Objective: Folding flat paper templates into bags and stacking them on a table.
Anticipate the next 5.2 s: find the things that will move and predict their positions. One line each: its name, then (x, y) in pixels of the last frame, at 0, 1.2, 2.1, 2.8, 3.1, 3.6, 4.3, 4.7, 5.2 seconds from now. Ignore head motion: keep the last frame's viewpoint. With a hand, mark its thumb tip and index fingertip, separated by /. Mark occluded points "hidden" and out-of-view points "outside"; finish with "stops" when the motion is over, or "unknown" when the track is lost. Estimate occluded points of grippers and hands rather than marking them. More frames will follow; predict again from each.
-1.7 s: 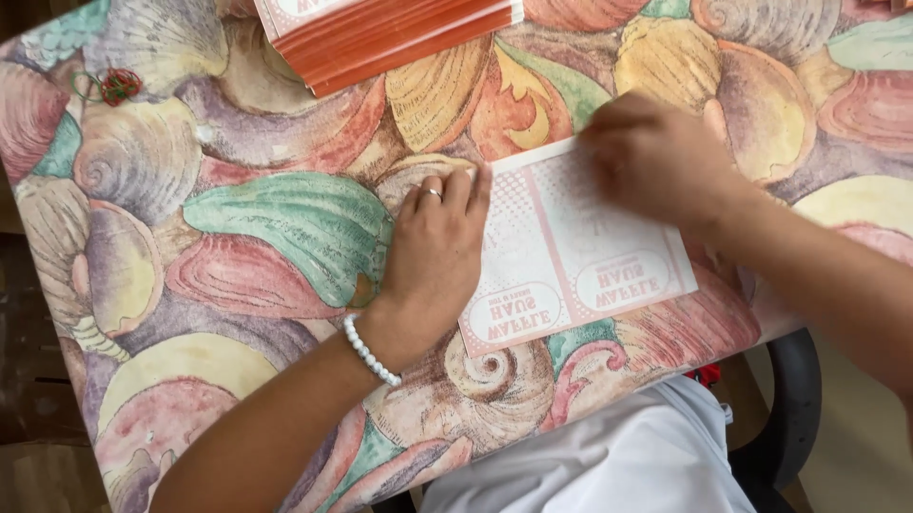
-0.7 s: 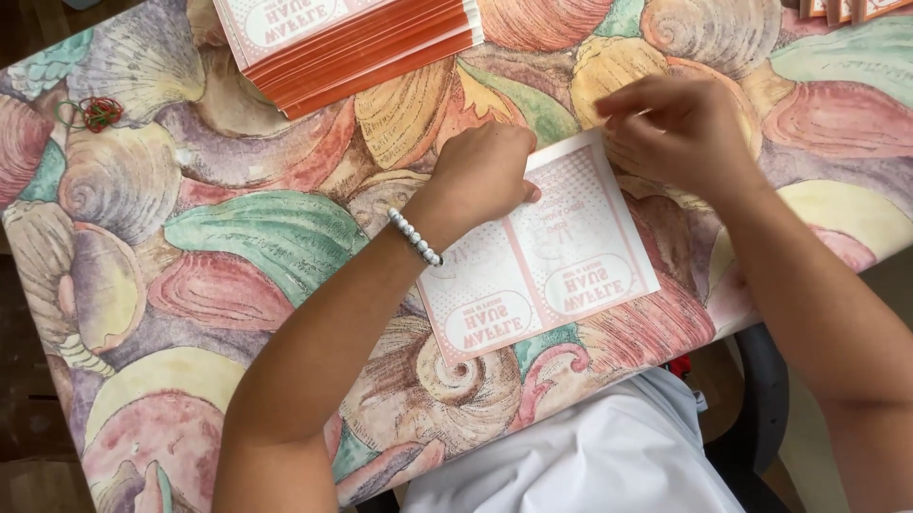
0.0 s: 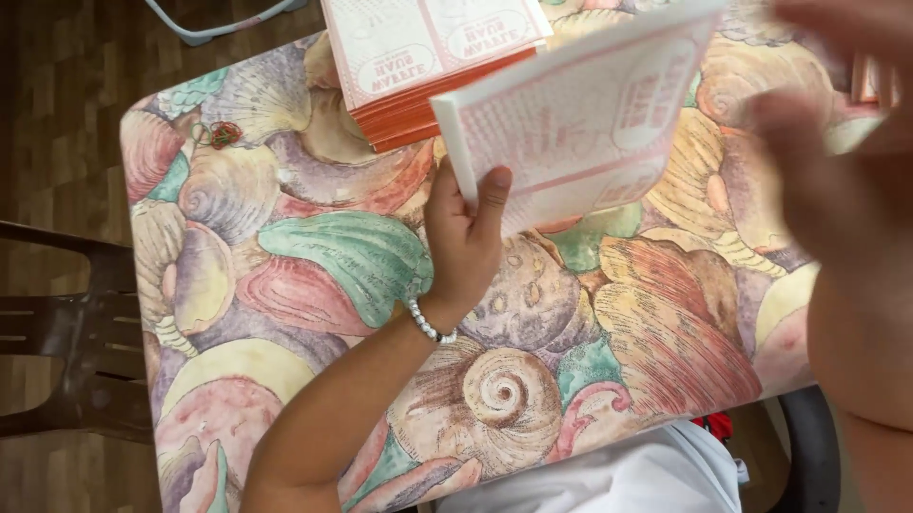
orange and white Waffle Haus paper bag template: (578, 125) (538, 295) (544, 295) (545, 299) stops
left hand: (502, 178)/(497, 169) (465, 264)/(452, 228) (469, 264)/(449, 222) (468, 266)/(455, 221) (468, 263)/(455, 215) (472, 261)/(461, 210) (469, 261)/(456, 217) (467, 260)/(452, 211) (471, 246)/(488, 209)
right hand: (755, 92)/(770, 32) (466, 212)/(464, 205) (466, 213)/(472, 215) (486, 225)/(491, 228) (483, 225)/(499, 230) (484, 226)/(506, 232) (491, 230)/(496, 229) (500, 234)/(488, 226) (585, 200)/(567, 209)

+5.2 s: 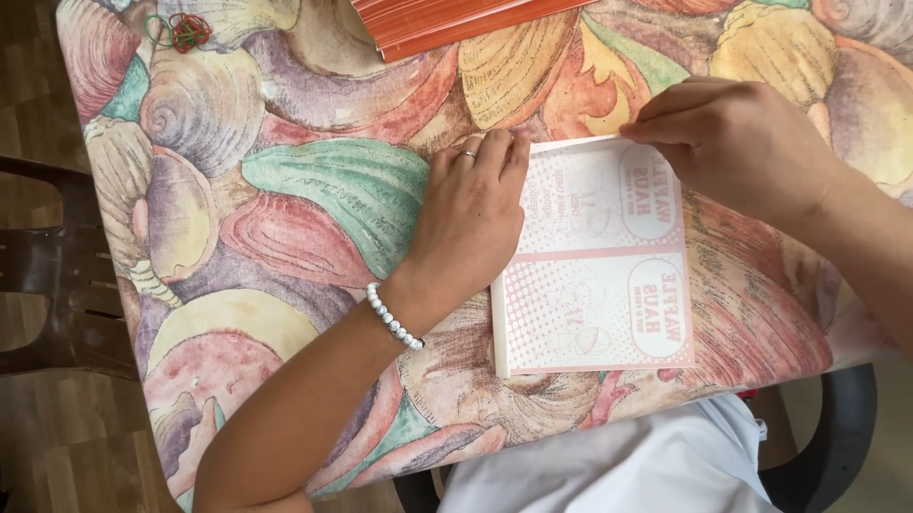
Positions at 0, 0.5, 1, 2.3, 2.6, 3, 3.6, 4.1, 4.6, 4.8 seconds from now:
orange and white Waffle Haus paper bag template: (592, 255) (593, 254) (595, 249) (594, 251) (592, 249) (586, 256) (585, 251) (585, 248) (636, 113) (673, 72)
left hand: (501, 185)/(526, 137) (512, 190)/(526, 140) (517, 194)/(539, 136) (534, 190)/(559, 135) (529, 190)/(556, 138) (533, 196)/(557, 141) (516, 186)/(524, 152) (533, 177)/(525, 131) (539, 76)/(518, 59) (543, 129)/(553, 100)
right hand: (650, 129)/(625, 140) (677, 151)/(652, 161) (660, 165)/(623, 146) (646, 160)/(626, 145) (639, 152)/(636, 145) (714, 145)/(689, 136) (645, 159)/(639, 164) (665, 133)/(644, 131) (705, 112)/(700, 79) (741, 80)/(745, 55)

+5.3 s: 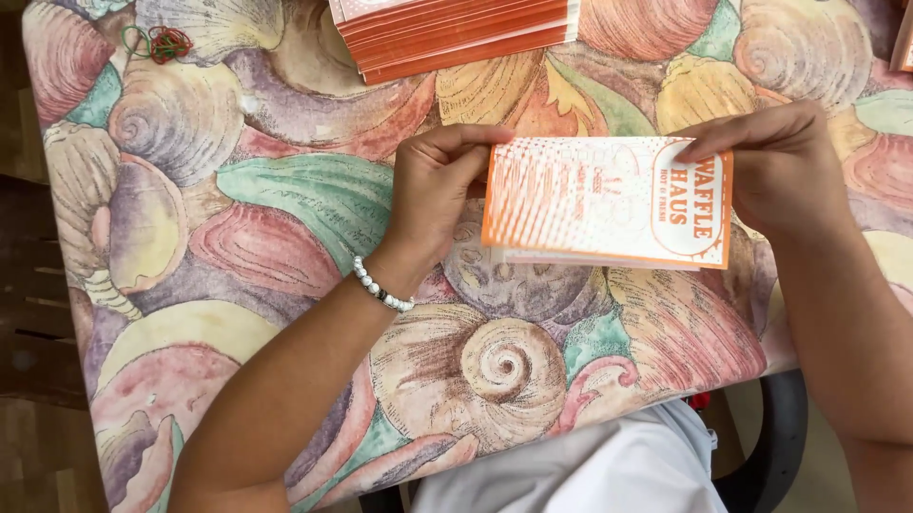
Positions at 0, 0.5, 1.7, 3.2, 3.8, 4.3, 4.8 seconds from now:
orange and white Waffle Haus paper bag template: (608, 200) (572, 200) (619, 188) (574, 204) (580, 202) (596, 224) (553, 176)
left hand: (496, 142)/(508, 131) (496, 124)/(503, 95) (546, 180)/(557, 147) (510, 170)/(522, 152) (521, 172)/(524, 152) (533, 183)/(530, 170) (488, 152)/(482, 134)
right hand: (689, 160)/(687, 151) (721, 185)/(708, 50) (614, 191)/(625, 121) (627, 244)/(674, 139) (655, 202)/(685, 180) (689, 155)/(724, 134) (491, 224)/(514, 188)

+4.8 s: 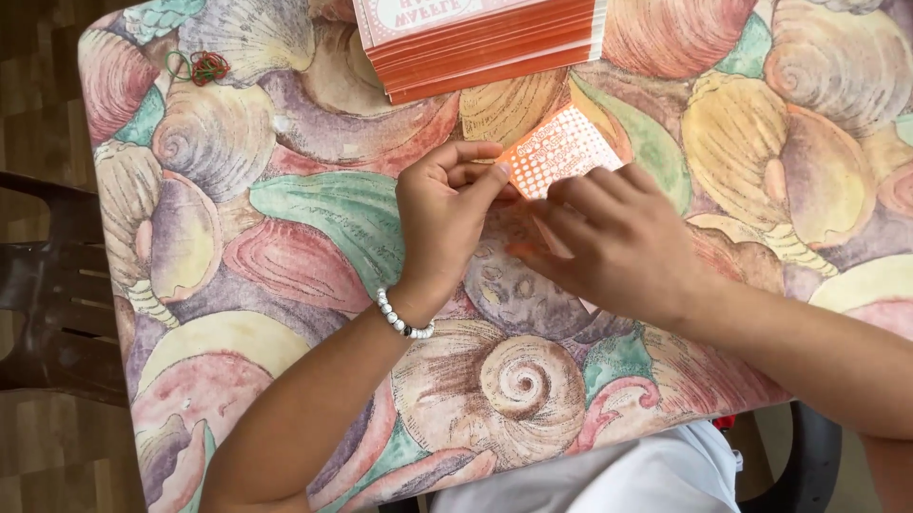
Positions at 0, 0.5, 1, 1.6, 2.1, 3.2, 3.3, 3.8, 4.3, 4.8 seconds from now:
orange and white Waffle Haus paper bag template: (573, 192) (626, 189) (627, 197) (629, 195) (633, 198) (627, 198) (625, 199) (627, 197) (617, 193) (617, 194)
left hand: (509, 169)/(503, 151) (529, 206)/(524, 212) (548, 231)/(572, 188) (548, 244)/(571, 189) (549, 244)/(578, 177) (559, 255)/(579, 181) (568, 259)/(581, 183) (559, 247)/(577, 176) (572, 268)/(597, 191) (567, 255)/(588, 187)
right hand: (511, 239)/(534, 204) (573, 247)/(590, 238) (590, 258)/(594, 246) (647, 257)/(635, 240) (676, 253)/(670, 242) (685, 258)/(678, 238) (668, 236)/(651, 206) (665, 155)/(641, 159) (640, 261)/(631, 237) (649, 207)/(625, 172)

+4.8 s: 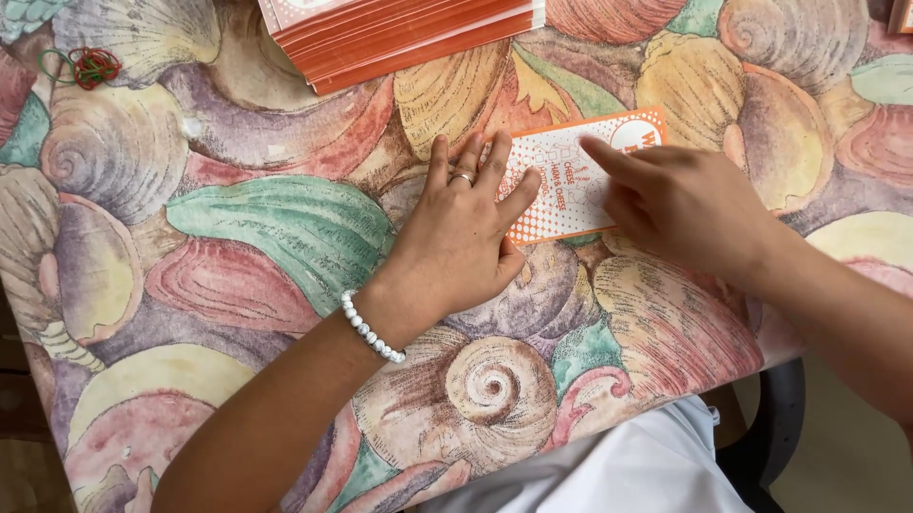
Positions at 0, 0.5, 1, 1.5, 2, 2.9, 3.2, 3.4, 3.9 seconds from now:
orange and white Waffle Haus paper bag template: (573, 178) (575, 180) (578, 180) (574, 180) (581, 178) (609, 211) (610, 142) (630, 171) (666, 180)
left hand: (526, 248)/(542, 172) (518, 250)/(558, 184) (513, 239)/(529, 160) (522, 240)/(529, 159) (508, 155)/(498, 121) (592, 175)/(598, 175) (546, 117)/(551, 110) (579, 137)/(589, 150) (600, 147)/(601, 132)
right hand: (607, 189)/(579, 153) (671, 131)/(659, 126) (631, 244)/(621, 235) (558, 151)/(536, 133) (657, 141)/(639, 127) (604, 174)/(614, 169) (789, 91)/(788, 102) (680, 150)/(721, 91) (748, 134)/(761, 108)

